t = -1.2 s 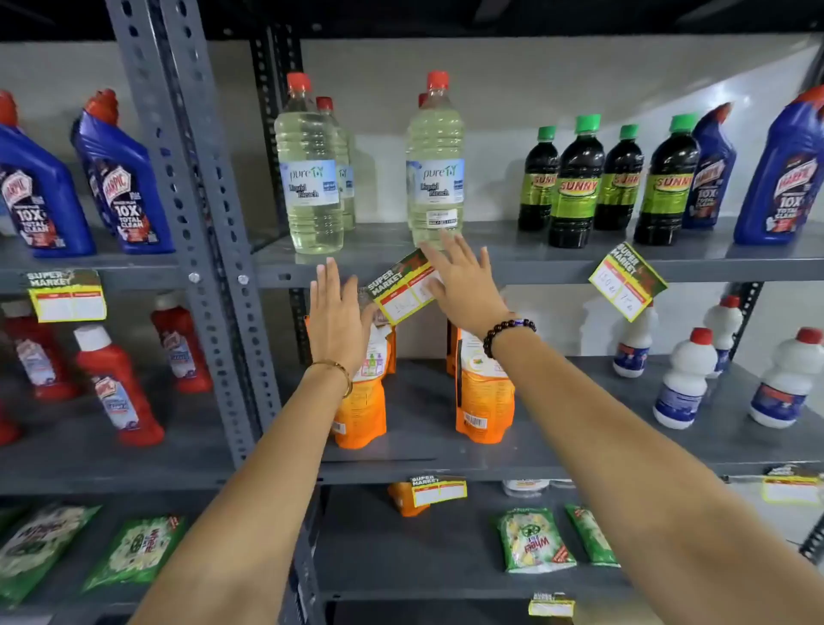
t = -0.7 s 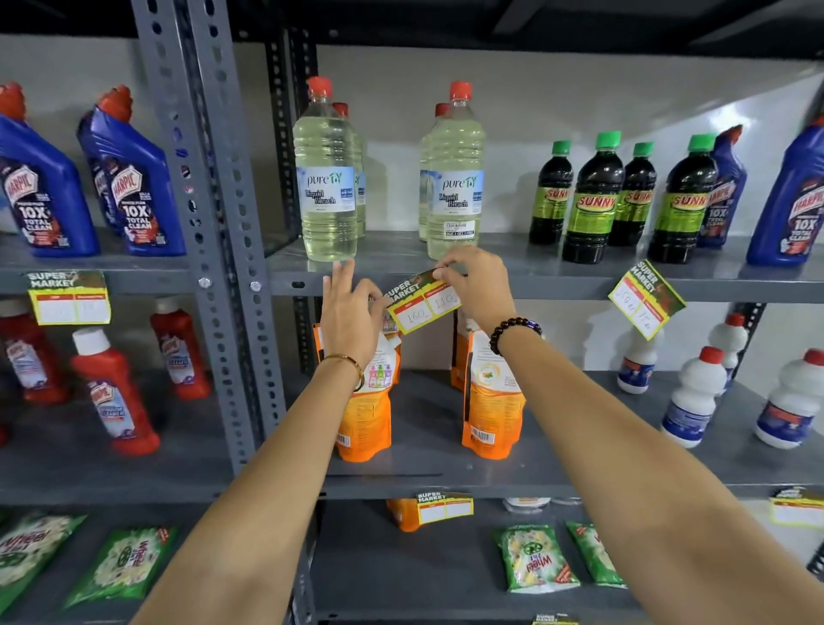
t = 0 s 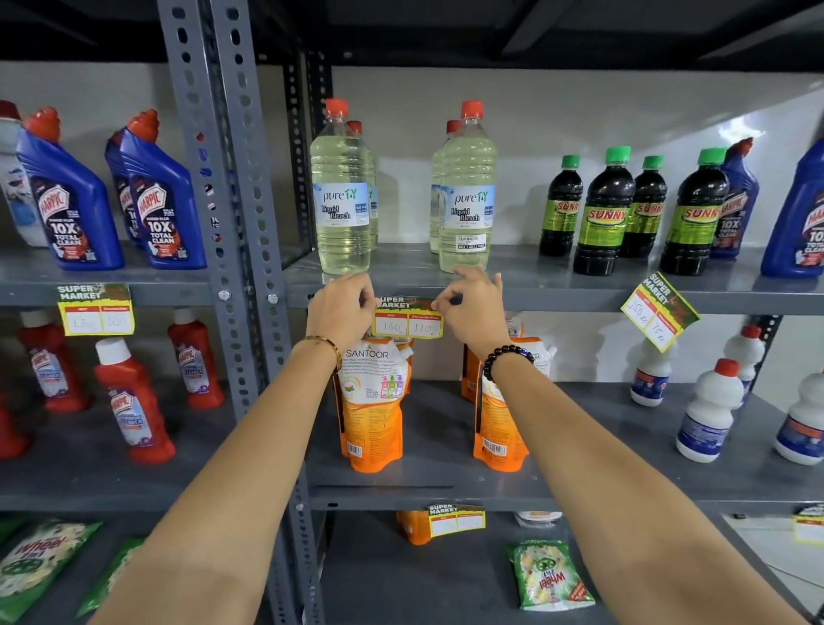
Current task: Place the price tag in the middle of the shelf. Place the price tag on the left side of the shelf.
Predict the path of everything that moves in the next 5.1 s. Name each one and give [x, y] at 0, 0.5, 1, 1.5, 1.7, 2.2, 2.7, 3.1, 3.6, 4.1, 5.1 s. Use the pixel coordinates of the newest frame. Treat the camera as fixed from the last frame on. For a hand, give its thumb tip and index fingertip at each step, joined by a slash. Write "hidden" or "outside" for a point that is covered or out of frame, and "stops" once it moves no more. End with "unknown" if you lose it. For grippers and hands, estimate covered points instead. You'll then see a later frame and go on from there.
yellow supermarket price tag: [659, 312] [659, 312] [659, 312] [659, 312] [659, 312] [664, 313] [661, 318] [684, 337] [684, 317] [678, 315] [675, 317]
left hand: [372, 297]/[368, 305] [373, 288]/[371, 294] [406, 290]/[384, 277] [417, 292]/[392, 272] [517, 296]/[502, 267] [656, 286]/[657, 264] [662, 278]/[655, 284] [661, 314]/[660, 323] [664, 288]/[667, 293] [664, 290]/[657, 294] [679, 295]/[653, 287]
right hand: [440, 299]/[436, 305] [438, 293]/[437, 297] [415, 286]/[425, 282] [452, 296]/[460, 272] [571, 304]/[586, 281] [703, 327]/[699, 308] [693, 313]/[687, 317] [720, 319]/[725, 323] [721, 298]/[729, 306] [717, 294]/[716, 288] [701, 288]/[705, 295]

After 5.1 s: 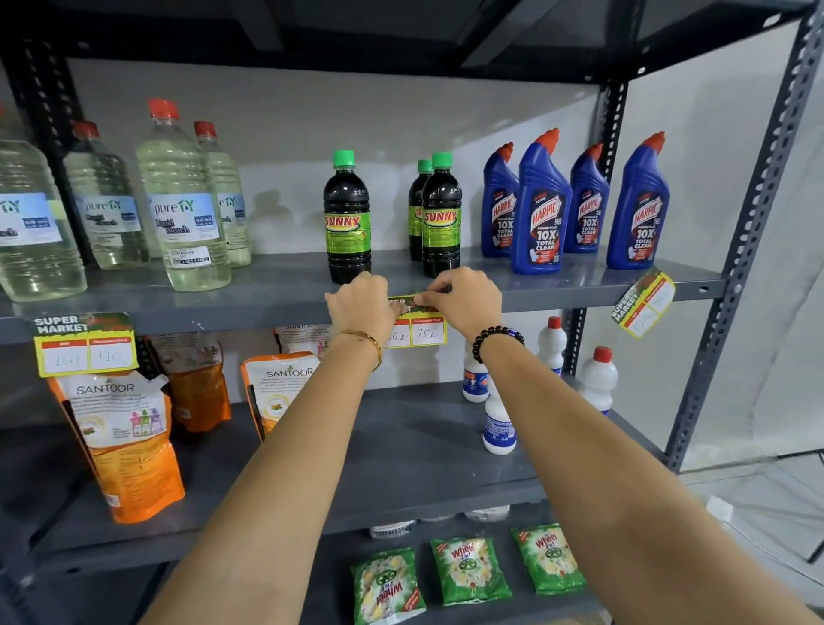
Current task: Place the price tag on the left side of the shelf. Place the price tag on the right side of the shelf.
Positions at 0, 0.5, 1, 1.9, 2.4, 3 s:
yellow supermarket price tag: [416, 322] [385, 322] stops
yellow supermarket price tag: [644, 303] [644, 303] [639, 302] [638, 307] [619, 308] [618, 308]
left hand: [401, 301]/[381, 294] [474, 311]/[450, 286] [629, 313]/[603, 301] [614, 294]/[610, 302] [610, 284]/[595, 287] [608, 287]/[589, 282]
right hand: [417, 293]/[427, 299] [533, 298]/[537, 275] [669, 288]/[662, 257] [661, 284]/[662, 286] [650, 291]/[646, 286] [639, 289]/[647, 282]

